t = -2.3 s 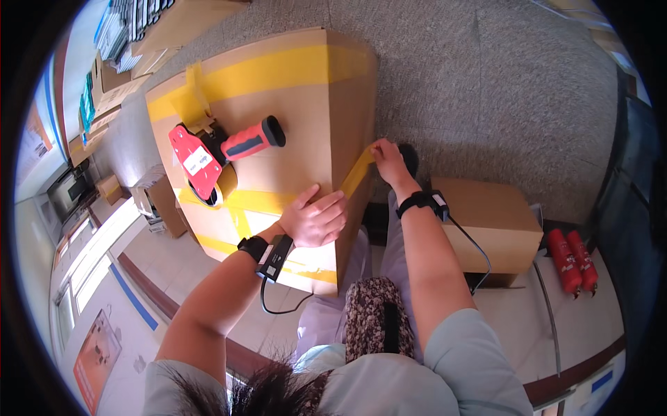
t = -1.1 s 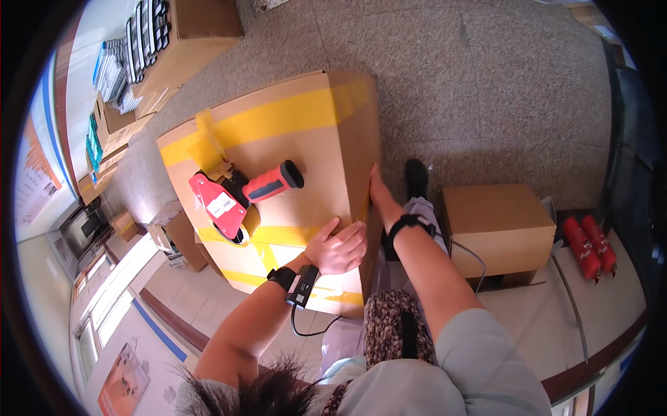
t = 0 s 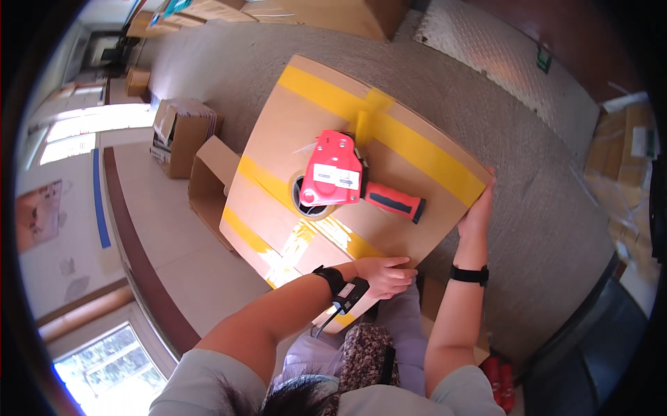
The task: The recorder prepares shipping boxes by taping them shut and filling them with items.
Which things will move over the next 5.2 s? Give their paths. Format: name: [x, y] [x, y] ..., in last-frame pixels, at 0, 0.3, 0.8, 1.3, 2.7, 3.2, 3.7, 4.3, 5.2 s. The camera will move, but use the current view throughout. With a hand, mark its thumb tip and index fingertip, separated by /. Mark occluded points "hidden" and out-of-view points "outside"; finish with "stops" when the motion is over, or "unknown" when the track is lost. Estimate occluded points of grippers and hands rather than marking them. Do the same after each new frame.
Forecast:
large cardboard box with yellow tape: [344, 192] [345, 185] [355, 179] [381, 178] [396, 113] [405, 129] [403, 111] [415, 44] [387, 91]
red tape dispenser with yellow tape: [342, 179] [342, 179] [343, 164] [585, 260] [545, 228] [582, 208] [597, 89] [570, 319] hidden
left hand: [393, 292]/[404, 285] [398, 283]/[408, 274] [390, 279]/[396, 267] [298, 267]/[308, 258] [331, 36]/[322, 17] [347, 56]/[360, 34] [254, 41]/[260, 41] [333, 119]/[347, 138] [296, 48]/[312, 48]
right hand: [495, 179]/[484, 167] [489, 163]/[490, 152] [387, 184]/[388, 156] [558, 263]/[557, 271] [474, 234]/[504, 213] [514, 224]/[529, 216] [537, 130]/[549, 132] [519, 294]/[531, 286] outside

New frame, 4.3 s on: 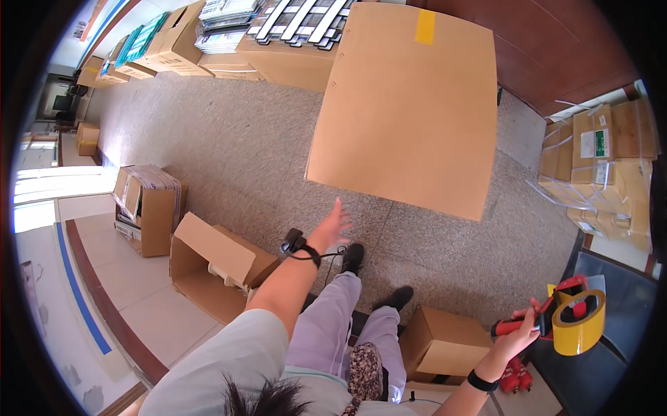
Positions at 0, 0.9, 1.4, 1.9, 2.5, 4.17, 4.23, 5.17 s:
large cardboard box with yellow tape: [406, 114] [414, 185] [405, 182] [385, 131] [367, 117] [268, 202] [265, 199] [293, 167]
left hand: [338, 199]/[345, 211] [368, 170]/[372, 163] [344, 92]/[355, 101] [378, 85]/[366, 95] [339, 225]/[338, 225] [299, 299]/[292, 289] [298, 297]/[291, 286] [363, 251]/[370, 251]
right hand: [530, 312]/[536, 303] [558, 409]/[552, 411] unknown

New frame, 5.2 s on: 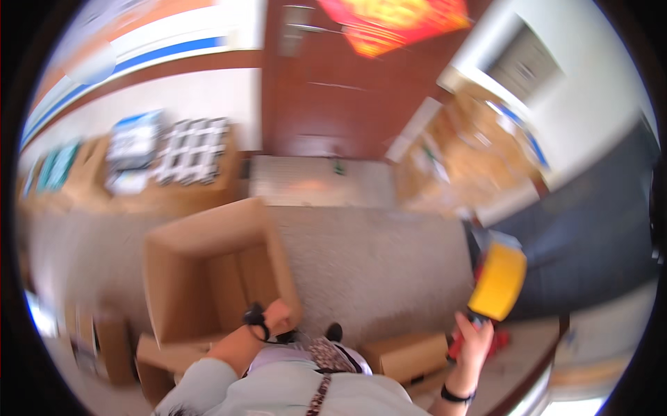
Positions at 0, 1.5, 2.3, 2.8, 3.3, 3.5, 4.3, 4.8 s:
large cardboard box with yellow tape: [221, 276] [294, 295] [402, 257] [462, 253] [502, 240] [506, 237] [524, 266] [589, 270]
red tape dispenser with yellow tape: [493, 286] outside [532, 389] [542, 370] [561, 337] [565, 337] [567, 323] [578, 303]
left hand: [288, 315]/[293, 313] [286, 326]/[274, 322] [386, 282]/[377, 277] [446, 270]/[441, 267] [489, 265]/[482, 263] [498, 262]/[492, 258] [519, 280]/[515, 280] [583, 295]/[582, 286]
right hand: [460, 317]/[467, 313] outside [520, 395]/[526, 396] [536, 377]/[541, 378] [558, 343]/[563, 344] [562, 341]/[567, 344] [566, 334]/[571, 334] [569, 317]/[573, 317]

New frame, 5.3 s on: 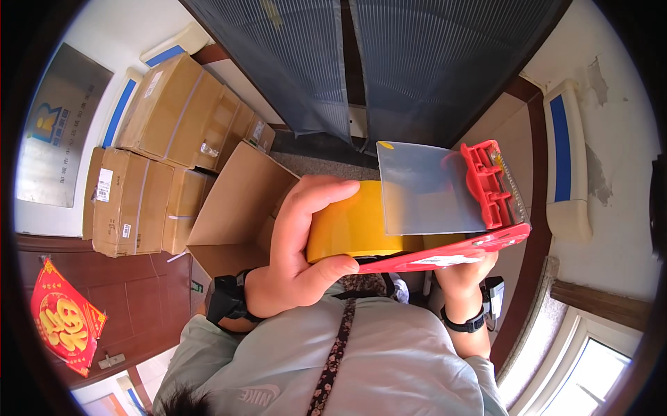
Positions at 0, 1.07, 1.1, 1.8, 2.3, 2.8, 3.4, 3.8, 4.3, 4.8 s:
red tape dispenser with yellow tape: [412, 216] [388, 241] [387, 241] [379, 207] [336, 185] [345, 168] [370, 161] [379, 157] [368, 152] [366, 154]
left hand: [361, 271]/[347, 182] [317, 289]/[328, 212] [317, 287]/[326, 211] [296, 208]/[249, 142] [374, 256]/[383, 257] [366, 258]/[352, 256] [365, 258]/[361, 266] [350, 251]/[339, 249] [330, 198]/[307, 194] [326, 202]/[297, 154]
right hand: [436, 235]/[462, 217] [433, 260]/[429, 226] [431, 258]/[427, 227] [395, 249]/[399, 228] [367, 262]/[365, 227] [371, 245]/[388, 207] [383, 237]/[403, 199] [381, 236]/[402, 203] [375, 239]/[399, 208] [376, 241]/[397, 209]

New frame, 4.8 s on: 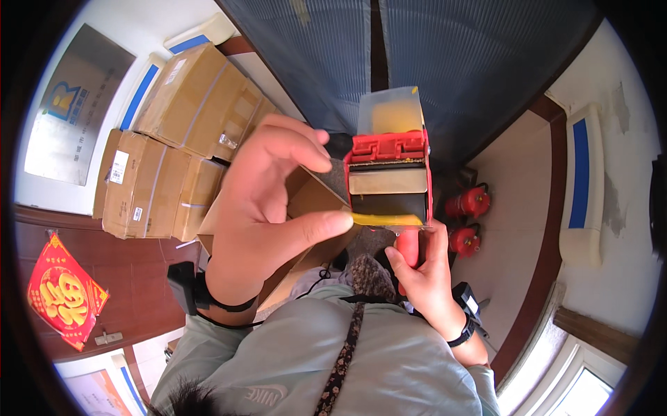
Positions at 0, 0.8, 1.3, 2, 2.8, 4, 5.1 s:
large cardboard box with yellow tape: [297, 208] [297, 208] [265, 225] [281, 227] [305, 232] [271, 229] [304, 230]
red tape dispenser with yellow tape: [389, 168] [426, 198] [443, 194] [388, 144] [333, 96] [246, 298] [355, 225]
left hand: [344, 218]/[320, 168] [263, 184]/[261, 188] [281, 302]/[271, 301] [284, 303]/[284, 306] [343, 304]/[350, 303] [278, 260]/[275, 259] [375, 240]/[367, 243]
right hand: [388, 253]/[413, 224] [417, 265]/[433, 244] [438, 248]/[443, 228] [406, 176]/[405, 162] [364, 105]/[353, 95] [319, 203]/[293, 195] [395, 37]/[393, 28]

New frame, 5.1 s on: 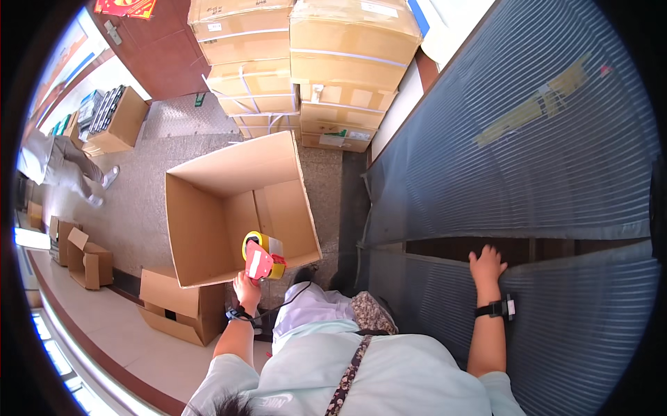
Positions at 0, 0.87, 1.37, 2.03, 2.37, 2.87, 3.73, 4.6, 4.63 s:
large cardboard box with yellow tape: [242, 211] [278, 221] [293, 218] [280, 217] [282, 199] [278, 201] [270, 206] [288, 169] [285, 169]
red tape dispenser with yellow tape: [263, 258] [274, 246] [318, 242] [335, 232] [333, 226] [324, 225] [308, 223] [286, 186] [284, 187]
translucent ribbed door curtain panel: [505, 140] [553, 158] [584, 138] [578, 116] [438, 9] [344, 56] stops
dark brown door with yellow tape: hidden hidden [599, 167] [599, 167] [599, 167] [599, 167] [553, 200] [534, 186] [532, 188]
left hand: [254, 282]/[250, 275] [260, 271]/[257, 258] [309, 268]/[302, 259] [327, 257]/[318, 252] [330, 245]/[318, 244] [312, 251]/[305, 247] [287, 255]/[279, 252] [283, 205]/[279, 203] [283, 202]/[279, 200]
right hand: [473, 256]/[485, 251] [578, 245]/[583, 245] [630, 246]/[634, 237] [566, 143]/[614, 156] [412, 80]/[437, 21] [546, 203]/[552, 191] [595, 217]/[611, 225] [594, 205]/[610, 208] [593, 208]/[610, 210]

